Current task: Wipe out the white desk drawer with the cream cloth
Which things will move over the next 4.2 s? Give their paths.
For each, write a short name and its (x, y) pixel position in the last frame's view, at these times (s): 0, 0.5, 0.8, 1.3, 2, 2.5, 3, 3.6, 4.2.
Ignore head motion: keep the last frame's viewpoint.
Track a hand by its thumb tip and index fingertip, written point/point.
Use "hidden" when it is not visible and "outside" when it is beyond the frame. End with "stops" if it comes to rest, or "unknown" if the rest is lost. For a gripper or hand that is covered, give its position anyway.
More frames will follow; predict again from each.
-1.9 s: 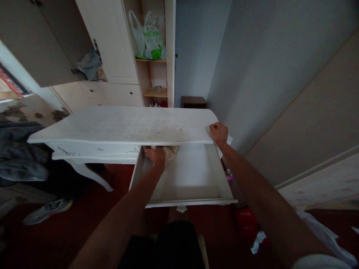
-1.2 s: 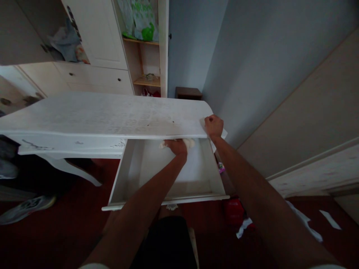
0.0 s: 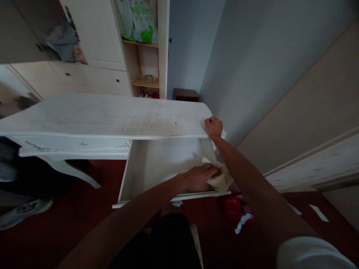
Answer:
cream cloth: (220, 178) (208, 160) (203, 155) (181, 159) (150, 162) (146, 186) (153, 162) (145, 187) (196, 171)
left hand: (213, 187)/(221, 177) (212, 159)/(218, 157) (204, 149)/(210, 140) (181, 153)/(187, 151) (138, 169)/(150, 154) (137, 193)/(149, 176) (153, 155)/(155, 155) (148, 186)/(152, 184) (210, 180)/(208, 179)

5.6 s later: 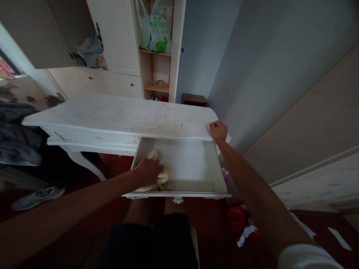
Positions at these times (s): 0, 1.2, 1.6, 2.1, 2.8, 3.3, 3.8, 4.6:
cream cloth: (159, 175) (140, 57) (157, 108) (162, 126) (162, 119) stops
left hand: (157, 174)/(159, 172) (118, 53)/(104, 32) (149, 102)/(147, 92) (157, 144)/(163, 116) (164, 121)/(159, 115) (165, 124)/(162, 113) stops
right hand: (213, 124)/(210, 126) (212, 124)/(210, 127) (212, 124)/(210, 126) (212, 124)/(210, 127) (212, 124)/(210, 127) (215, 128)/(214, 132) (197, 212)/(192, 213) (183, 199)/(175, 202)

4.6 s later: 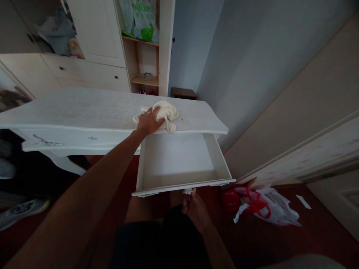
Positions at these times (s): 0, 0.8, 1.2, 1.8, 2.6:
white desk drawer: (182, 163) (183, 154) (180, 145) (178, 142) (179, 139)
right hand: (194, 190)/(184, 194) (192, 169)/(184, 176) (188, 150)/(181, 158) (184, 135)/(178, 144) (186, 140)/(188, 141)

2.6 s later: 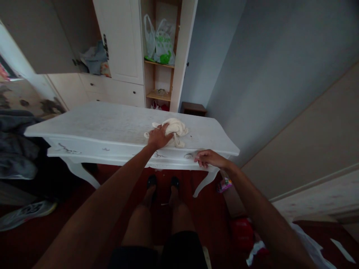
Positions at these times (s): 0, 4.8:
cream cloth: (174, 131) (222, 195)
left hand: (171, 133)/(168, 124) (221, 180)/(220, 176)
right hand: (194, 158)/(196, 160) (220, 131)/(220, 132)

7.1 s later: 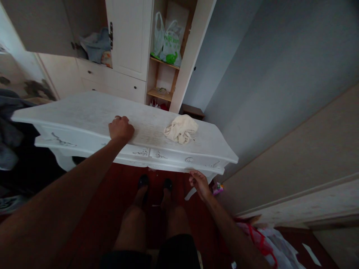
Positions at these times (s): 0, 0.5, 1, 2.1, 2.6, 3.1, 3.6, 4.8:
white desk drawer: (187, 158) (187, 158) (187, 161) (191, 181) (192, 187) (190, 191) stops
right hand: (191, 171)/(191, 173) (193, 157)/(186, 164) (190, 157)/(189, 163) (197, 201)/(189, 212) (197, 215)/(189, 226) (194, 223)/(185, 236) (195, 223)/(187, 238) (202, 149)/(200, 143)

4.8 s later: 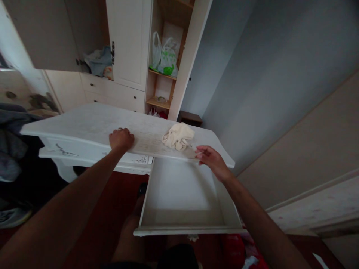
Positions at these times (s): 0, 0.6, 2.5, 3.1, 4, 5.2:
cream cloth: (179, 137) (172, 139) (189, 185) (156, 190) (157, 217) (209, 196)
right hand: (197, 154)/(196, 149) (168, 144)/(174, 127) (202, 164)/(209, 162) (159, 163)/(163, 155) (162, 213)/(147, 219) (209, 183)/(207, 182)

